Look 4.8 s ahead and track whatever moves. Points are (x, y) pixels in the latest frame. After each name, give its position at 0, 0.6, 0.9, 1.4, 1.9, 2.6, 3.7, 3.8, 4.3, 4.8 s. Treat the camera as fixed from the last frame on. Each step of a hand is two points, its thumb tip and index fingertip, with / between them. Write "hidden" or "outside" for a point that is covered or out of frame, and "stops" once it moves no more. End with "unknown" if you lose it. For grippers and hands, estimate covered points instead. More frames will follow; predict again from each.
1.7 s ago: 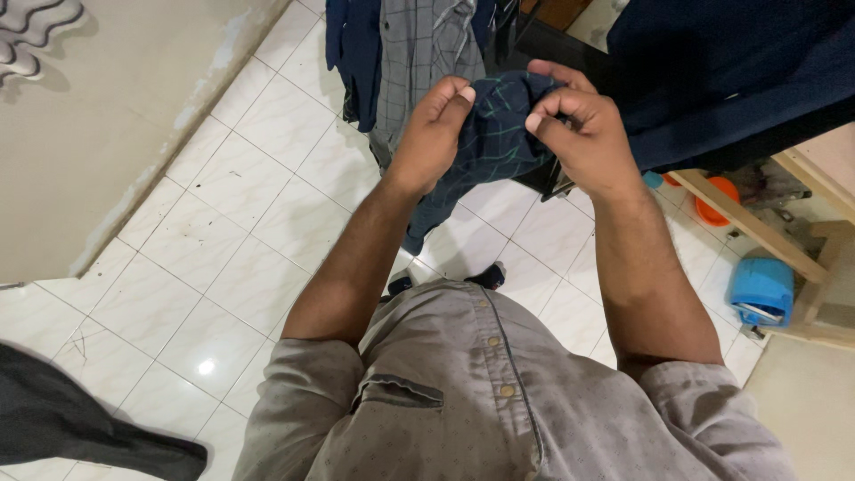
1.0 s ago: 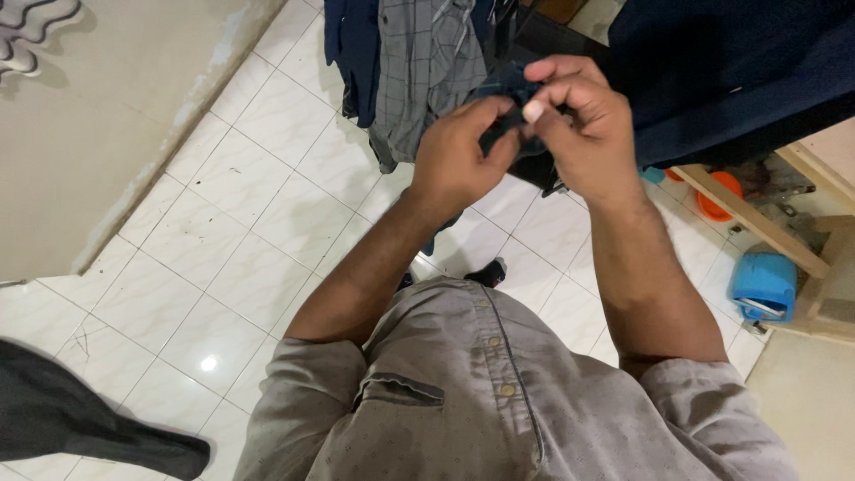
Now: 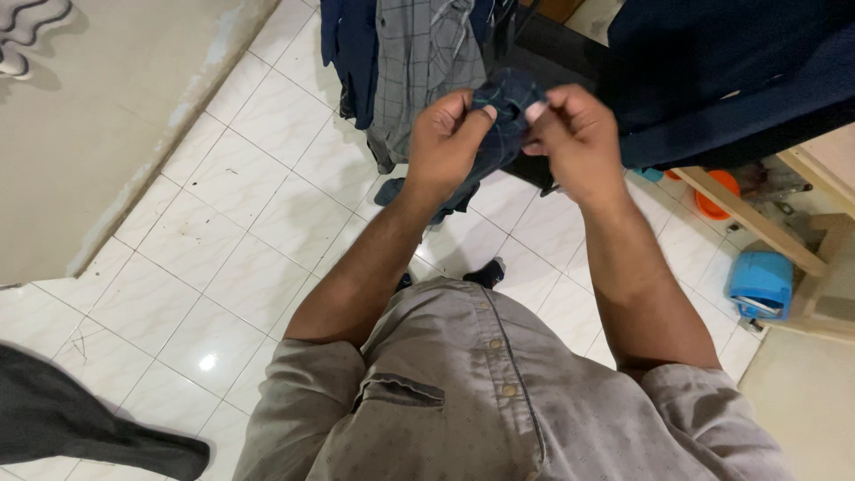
navy and green checked shirt: (498, 134) (516, 119) (493, 136) (475, 148) (491, 141) (493, 145) (521, 151) (525, 142) (537, 156) (511, 150)
left hand: (490, 108)/(489, 121) (509, 132)/(501, 98) (483, 97)/(490, 101) (481, 90)/(480, 107) (482, 82)/(477, 114) (495, 88)/(494, 115) (535, 148)/(512, 99) (545, 157)/(522, 106) (543, 149)/(526, 142) (515, 104)/(515, 116)
right hand: (531, 107)/(537, 107) (565, 92)/(562, 89) (545, 104)/(547, 97) (498, 145)/(511, 139) (557, 99)/(560, 102) (516, 126)/(522, 128) (592, 68)/(580, 104) (582, 69)/(573, 102) (566, 76)/(565, 108) (537, 136)/(547, 130)

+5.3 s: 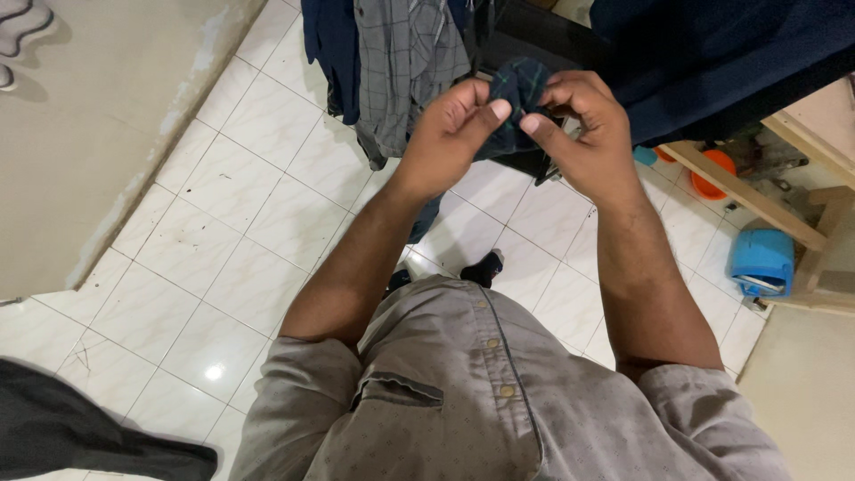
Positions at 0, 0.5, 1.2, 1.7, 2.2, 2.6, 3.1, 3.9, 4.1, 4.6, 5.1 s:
navy and green checked shirt: (508, 131) (514, 142) (506, 133) (494, 130) (505, 138) (513, 156) (514, 136) (504, 130) (517, 129) (525, 129) (519, 135)
left hand: (503, 105)/(510, 108) (506, 116)/(503, 118) (479, 92)/(479, 108) (465, 82)/(476, 90) (492, 102)/(503, 106) (516, 133)/(522, 131) (516, 118)/(521, 107) (483, 87)/(479, 46) (507, 106)/(516, 89) (522, 118)/(526, 99) (516, 119)/(520, 107)
right hand: (529, 121)/(542, 107) (609, 88)/(605, 83) (657, 55)/(655, 67) (589, 113)/(583, 106) (551, 126)/(560, 113) (569, 142)/(574, 125) (533, 128)/(550, 118) (570, 95)/(587, 110) (556, 99)/(576, 90) (543, 114)/(553, 80) (528, 121)/(538, 112)

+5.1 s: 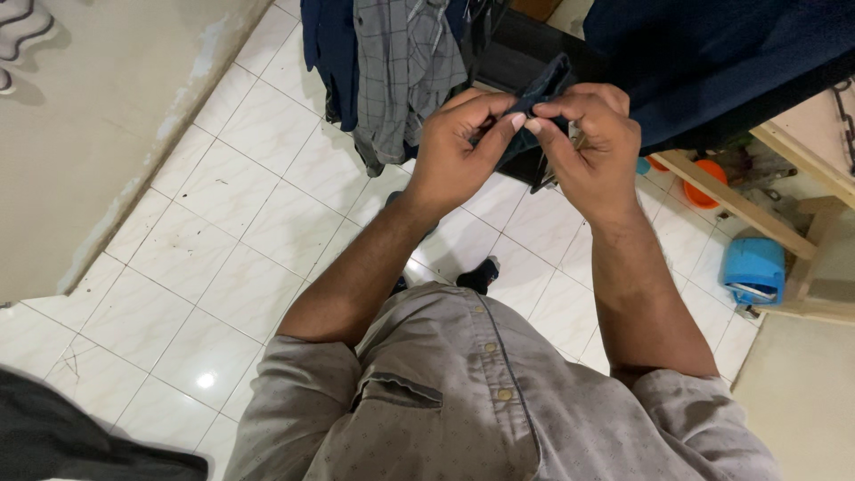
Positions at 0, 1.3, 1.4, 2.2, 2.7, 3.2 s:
navy and green checked shirt: (521, 136) (528, 138) (533, 135) (525, 136) (519, 125) (490, 103)
left hand: (518, 121)/(522, 109) (523, 136)/(529, 115) (526, 139)/(530, 110) (513, 124)/(520, 105) (488, 137)/(478, 130) (457, 61)/(463, 76)
right hand: (530, 123)/(540, 114) (535, 118)/(557, 118) (537, 118)/(559, 117) (549, 120)/(548, 108) (645, 65)/(677, 54) (699, 43)/(722, 23)

